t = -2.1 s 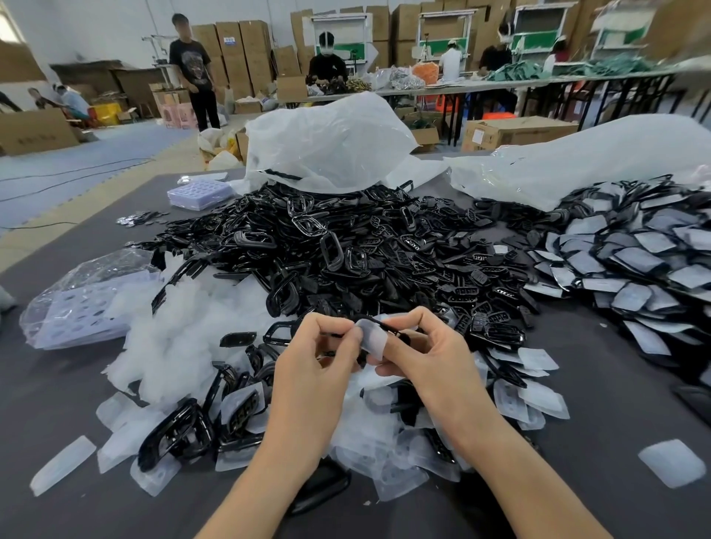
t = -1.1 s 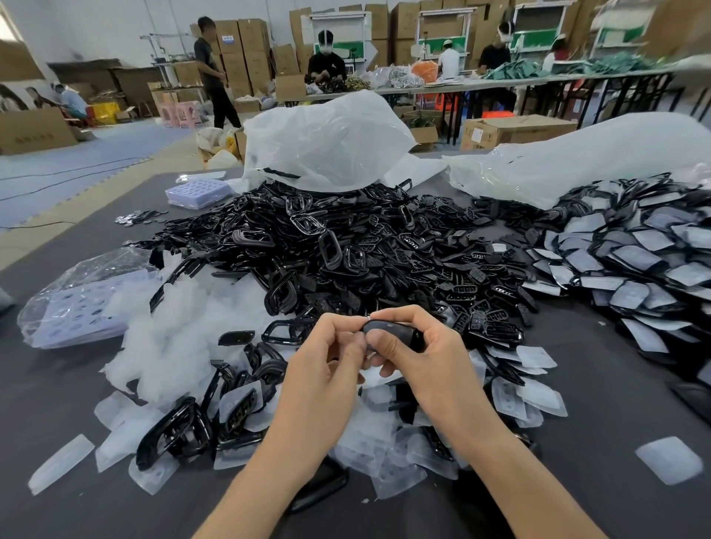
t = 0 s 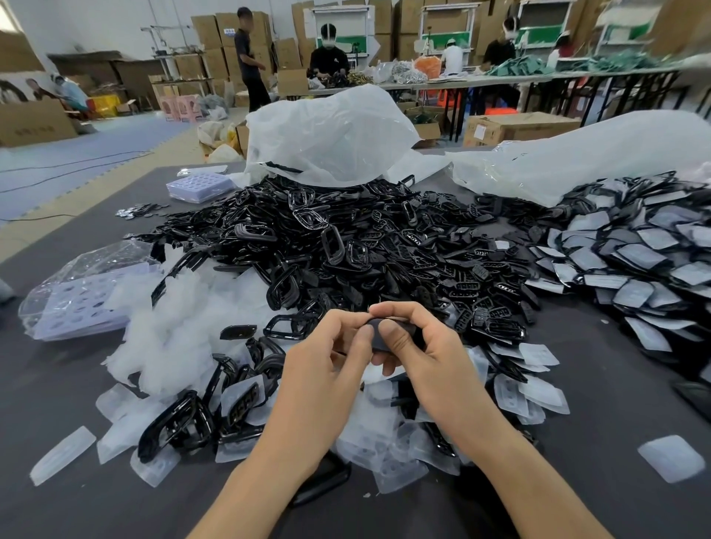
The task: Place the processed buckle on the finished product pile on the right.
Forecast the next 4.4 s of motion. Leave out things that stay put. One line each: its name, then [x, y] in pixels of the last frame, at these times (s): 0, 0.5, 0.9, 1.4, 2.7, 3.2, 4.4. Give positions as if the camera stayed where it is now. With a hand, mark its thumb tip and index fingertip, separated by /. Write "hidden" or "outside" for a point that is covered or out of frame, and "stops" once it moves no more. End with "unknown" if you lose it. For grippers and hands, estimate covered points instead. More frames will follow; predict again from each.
black plastic buckle: [393, 333] [393, 334] [390, 333] [381, 328] [401, 354] [412, 339] [389, 344]
translucent protective film: [384, 333] [388, 333] [382, 332] [375, 328] [401, 356] [415, 341] [385, 344]
left hand: [369, 330]/[382, 327] [356, 332]/[385, 319] [363, 333]/[384, 325] [353, 324]/[372, 319] [382, 333]/[403, 321] [392, 371]/[419, 352] [362, 327]/[377, 325]
right hand: [381, 323]/[368, 313] [373, 331]/[371, 313] [380, 327]/[366, 310] [390, 322]/[375, 306] [383, 333]/[383, 335] [402, 318]/[423, 331] [374, 324]/[372, 327]

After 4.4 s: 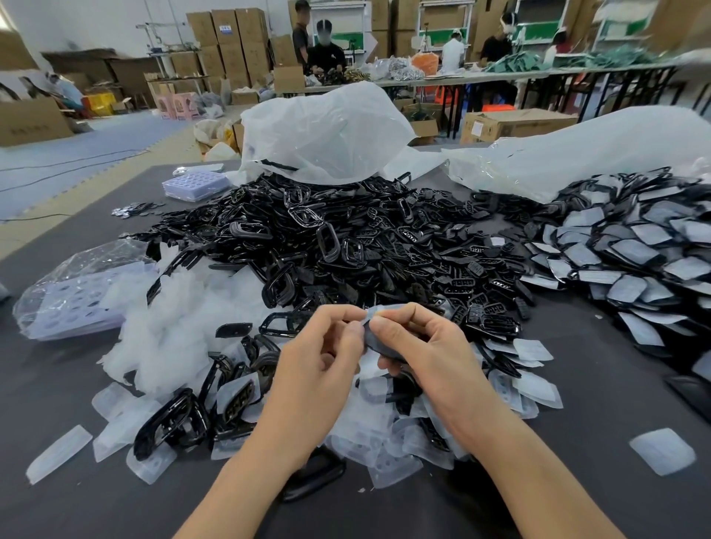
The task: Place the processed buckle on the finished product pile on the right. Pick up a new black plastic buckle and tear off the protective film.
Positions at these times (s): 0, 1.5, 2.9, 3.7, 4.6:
left hand: [357, 324]/[371, 322] [357, 335]/[387, 325] [365, 355]/[362, 336] [333, 309]/[357, 313] [340, 309]/[340, 287]
right hand: [369, 320]/[367, 324] [393, 326]/[376, 320] [422, 328]/[413, 309] [379, 327]/[378, 317] [380, 321]/[380, 288]

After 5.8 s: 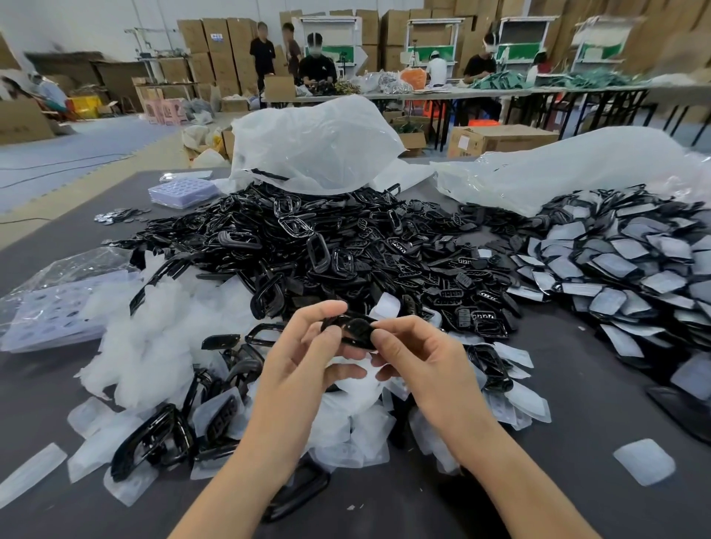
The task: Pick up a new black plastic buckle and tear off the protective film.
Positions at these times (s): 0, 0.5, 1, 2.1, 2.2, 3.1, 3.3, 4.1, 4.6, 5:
black plastic buckle: [355, 331] [414, 321] [382, 341] [411, 321] [422, 314] [403, 319] [410, 319] [371, 333] [388, 343] [394, 347]
translucent protective film: hidden hidden hidden hidden hidden [363, 332] [364, 334] [368, 344] [380, 342] [388, 346]
left hand: [338, 327]/[352, 312] [333, 327]/[342, 325] [356, 339]/[366, 334] [331, 342]/[335, 329] [348, 359]/[348, 344] [350, 341]/[362, 321] [361, 352]/[383, 338] [355, 344]/[346, 342] [352, 342]/[362, 344] [360, 347]/[372, 348]
right hand: [372, 333]/[367, 331] [410, 314]/[412, 292] [398, 324]/[360, 312] [410, 318]/[410, 310] [421, 311]/[421, 304] [401, 319]/[402, 310] [410, 319]/[413, 309] [386, 326]/[364, 321] [374, 341]/[366, 326] [368, 344]/[372, 331]

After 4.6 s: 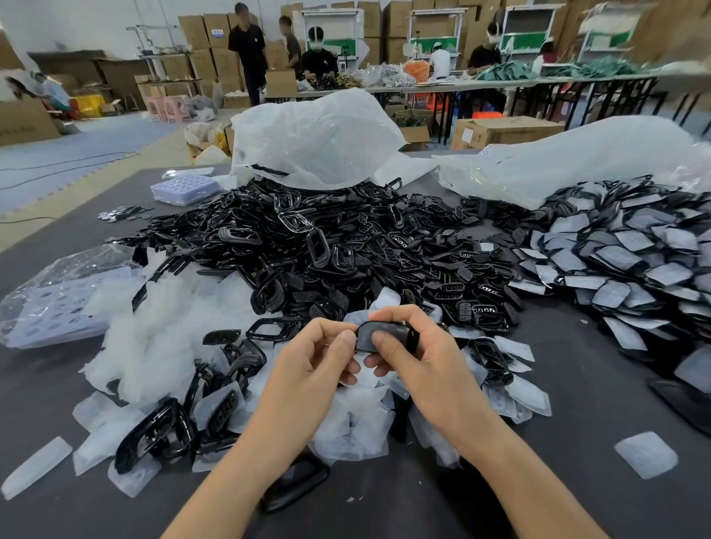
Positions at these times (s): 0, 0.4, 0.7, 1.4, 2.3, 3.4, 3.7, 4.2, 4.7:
black plastic buckle: [387, 337] [392, 340] [385, 341] [386, 343] [402, 341] [394, 360] [392, 358] [378, 340] [371, 342]
translucent protective film: [379, 336] [387, 339] [379, 341] [381, 345] [404, 343] [394, 362] [392, 360] [373, 340] [367, 342]
left hand: [351, 335]/[361, 338] [358, 341]/[371, 342] [361, 342]/[370, 341] [362, 343]/[374, 339] [391, 400]/[424, 372] [352, 359]/[375, 356] [338, 346]/[356, 338] [349, 337]/[362, 331] [349, 336]/[356, 344]
right hand: [373, 334]/[364, 320] [367, 338]/[370, 324] [375, 341]/[361, 326] [374, 333]/[368, 331] [392, 325]/[411, 339] [381, 341]/[396, 351] [381, 338]/[404, 352] [371, 337]/[365, 321] [378, 337]/[365, 330]

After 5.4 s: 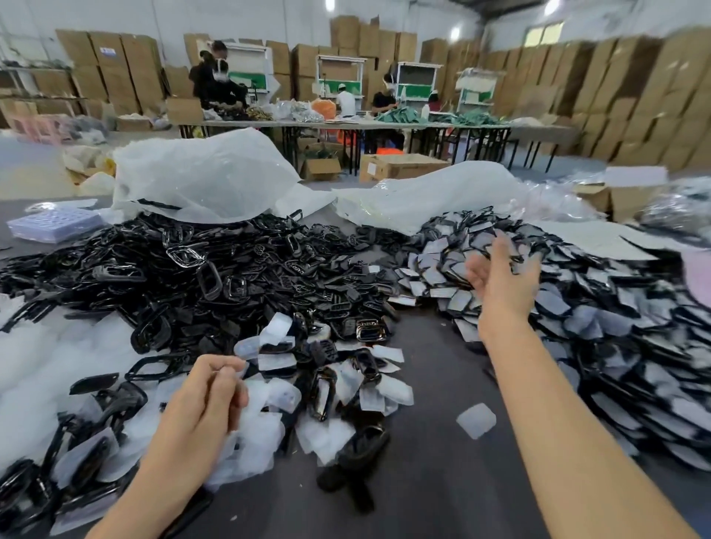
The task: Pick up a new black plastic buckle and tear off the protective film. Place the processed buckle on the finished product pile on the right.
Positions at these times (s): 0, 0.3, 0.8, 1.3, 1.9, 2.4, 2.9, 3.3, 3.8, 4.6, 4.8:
black plastic buckle: hidden hidden hidden hidden hidden [214, 344] [244, 363] [244, 346] [241, 347] [225, 367] [227, 368]
left hand: [229, 368]/[251, 371] [284, 409]/[287, 389] [245, 387]/[239, 388] [224, 363]/[193, 390] [90, 338]/[102, 377] [122, 347]/[117, 337] [182, 343]/[202, 326] [189, 355]/[198, 350] [179, 346]/[181, 330] [225, 363]/[240, 345] [226, 367]/[241, 345]
right hand: [498, 240]/[531, 250] [389, 294]/[402, 273] [292, 353]/[290, 338] [284, 355]/[283, 342] [179, 344]/[188, 332] [201, 333]/[199, 334] [257, 339]/[244, 347] [265, 330]/[255, 336] [260, 340]/[253, 336] [244, 340]/[228, 336] [244, 339]/[228, 336]

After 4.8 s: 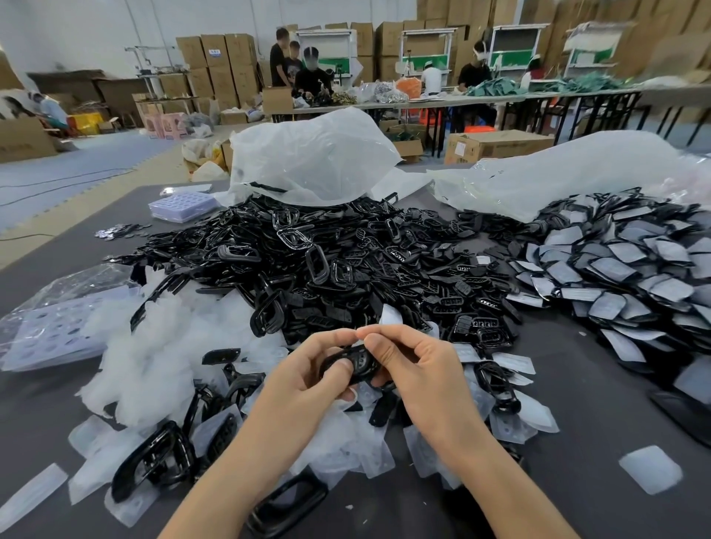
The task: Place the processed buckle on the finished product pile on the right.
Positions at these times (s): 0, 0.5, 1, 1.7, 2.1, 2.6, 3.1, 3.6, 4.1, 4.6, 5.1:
black plastic buckle: [351, 362] [352, 355] [413, 319] [400, 324] [363, 338] [383, 328] [370, 334] [363, 340] [374, 330] [362, 334] [359, 344]
translucent protective film: hidden hidden hidden [332, 393] [333, 380] [335, 360] [351, 358] [354, 362] [355, 366] [359, 355] [346, 350]
left hand: [348, 360]/[366, 339] [344, 352]/[350, 340] [335, 356]/[334, 337] [349, 388]/[346, 383] [323, 345]/[336, 340] [331, 342]/[338, 338] [346, 351]/[352, 348] [342, 350]/[346, 352] [337, 352]/[344, 357] [343, 345]/[345, 342] [334, 342]/[335, 345]
right hand: [368, 334]/[355, 329] [365, 339]/[356, 330] [418, 314]/[416, 308] [401, 320]/[399, 314] [371, 338]/[363, 331] [383, 330]/[385, 325] [370, 339]/[377, 332] [360, 343]/[368, 339] [377, 334]/[368, 323] [362, 337]/[372, 334] [353, 342]/[360, 338]

